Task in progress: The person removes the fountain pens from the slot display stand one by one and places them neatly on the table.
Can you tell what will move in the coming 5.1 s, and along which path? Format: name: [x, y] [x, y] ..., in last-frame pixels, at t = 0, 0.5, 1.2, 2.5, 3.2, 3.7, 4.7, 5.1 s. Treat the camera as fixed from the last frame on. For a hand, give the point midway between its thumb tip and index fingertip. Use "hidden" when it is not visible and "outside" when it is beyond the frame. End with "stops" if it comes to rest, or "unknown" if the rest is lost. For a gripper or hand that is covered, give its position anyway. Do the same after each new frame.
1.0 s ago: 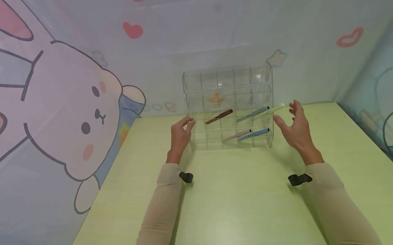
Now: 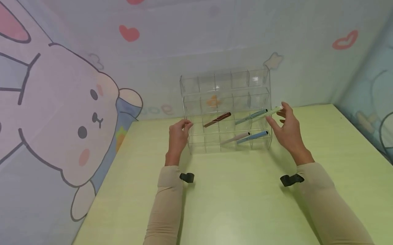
pale green fountain pen: [268, 114] [268, 114] [268, 114] [284, 105] [270, 116] [262, 124] [250, 141] [248, 146]
right hand: [268, 110] [269, 109] [267, 111] [286, 98] [271, 103] [262, 110] [247, 124] [245, 129]

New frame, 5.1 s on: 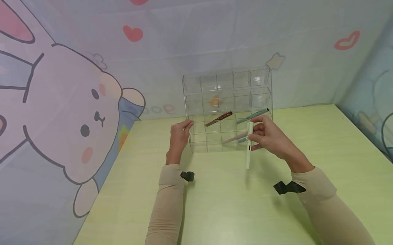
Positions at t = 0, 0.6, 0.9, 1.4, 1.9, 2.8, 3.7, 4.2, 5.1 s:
pale green fountain pen: [249, 145] [240, 154] [237, 159] [232, 166] [230, 173] [227, 180] [226, 182] stops
right hand: [246, 128] [236, 137] [232, 142] [227, 148] [225, 155] [221, 163] [221, 166] [220, 165] [224, 148]

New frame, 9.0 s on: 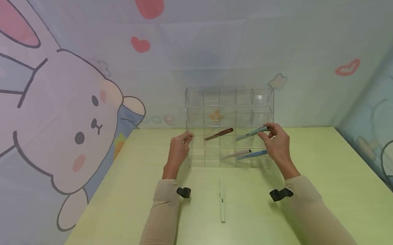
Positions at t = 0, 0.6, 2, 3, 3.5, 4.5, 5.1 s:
teal fountain pen: [252, 133] [254, 132] [264, 127] [269, 128] [265, 130] [257, 140] [245, 159]
right hand: [256, 128] [258, 127] [270, 121] [273, 118] [270, 119] [260, 126] [246, 139]

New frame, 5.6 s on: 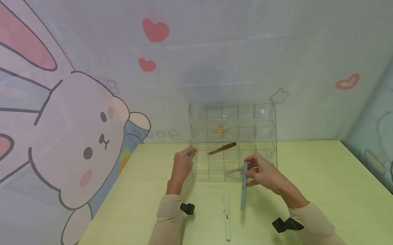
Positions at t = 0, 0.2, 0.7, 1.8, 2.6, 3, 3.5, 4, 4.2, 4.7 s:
teal fountain pen: [244, 186] [242, 190] [240, 199] [236, 217] stops
right hand: [241, 163] [238, 167] [235, 174] [229, 192] [231, 200] [230, 198] [233, 199] [234, 197] [233, 194] [233, 166]

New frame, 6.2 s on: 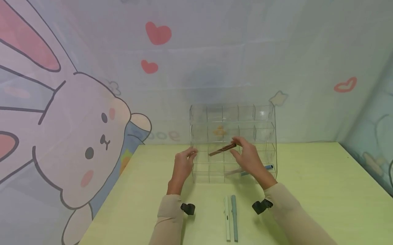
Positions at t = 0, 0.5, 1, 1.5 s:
dark red fountain pen: [223, 149] [223, 149] [226, 147] [231, 140]
right hand: [228, 143] [225, 146] [226, 144] [235, 134]

